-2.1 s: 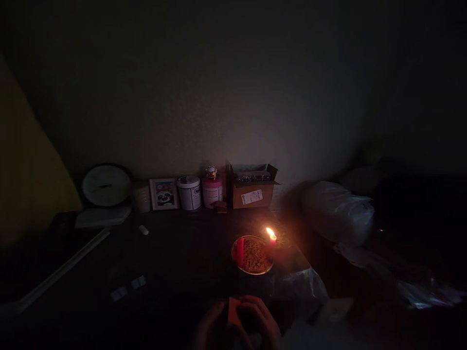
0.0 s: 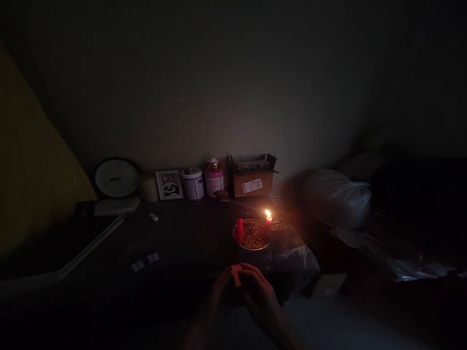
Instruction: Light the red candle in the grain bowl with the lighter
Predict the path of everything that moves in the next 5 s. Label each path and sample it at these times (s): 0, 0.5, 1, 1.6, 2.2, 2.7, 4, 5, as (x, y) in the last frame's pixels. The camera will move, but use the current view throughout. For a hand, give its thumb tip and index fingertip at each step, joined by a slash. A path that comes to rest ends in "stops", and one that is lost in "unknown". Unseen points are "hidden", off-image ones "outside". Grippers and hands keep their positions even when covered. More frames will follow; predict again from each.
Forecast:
small matchbox: (236, 275) (238, 277) (238, 276) (243, 290) (239, 295) (239, 292) (235, 279) (240, 274)
right hand: (244, 288)/(238, 273) (245, 289)/(239, 273) (247, 280)/(244, 264) (249, 273)/(249, 279) (248, 284)/(249, 291) (251, 284)/(252, 291) (244, 286)/(243, 265) (245, 284)/(242, 267)

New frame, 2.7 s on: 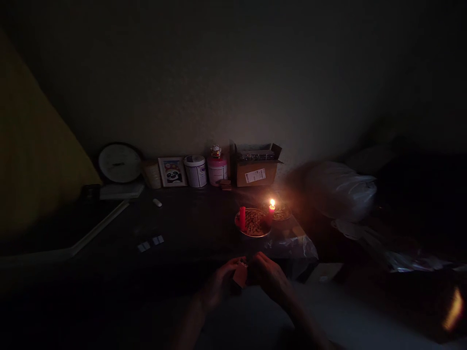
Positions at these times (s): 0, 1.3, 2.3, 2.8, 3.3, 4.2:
small matchbox: (240, 275) (236, 263) (241, 259) (241, 256) (242, 258) (250, 268)
left hand: (238, 265)/(245, 259) (231, 256)/(237, 247) (233, 257)/(236, 247) (232, 256)/(234, 249) (235, 257)/(237, 253) (248, 267)/(244, 262)
right hand: (251, 268)/(252, 274) (246, 270)/(244, 251) (246, 268)/(244, 253) (257, 254)/(255, 249) (263, 249)/(260, 244) (267, 269)/(259, 263)

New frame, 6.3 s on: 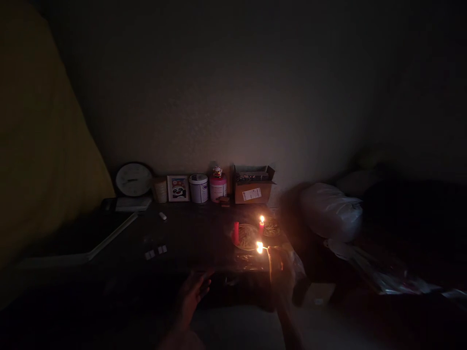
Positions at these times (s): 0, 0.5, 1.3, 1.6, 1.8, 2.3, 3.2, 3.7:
wooden matchstick: (265, 249) (262, 242) (248, 228) (245, 224) (243, 222) (242, 222) (241, 222) hidden
right hand: (271, 251)/(269, 252) (269, 247)/(264, 247) (253, 230)/(251, 230) (250, 226)/(247, 227) (248, 224)/(246, 226) stops

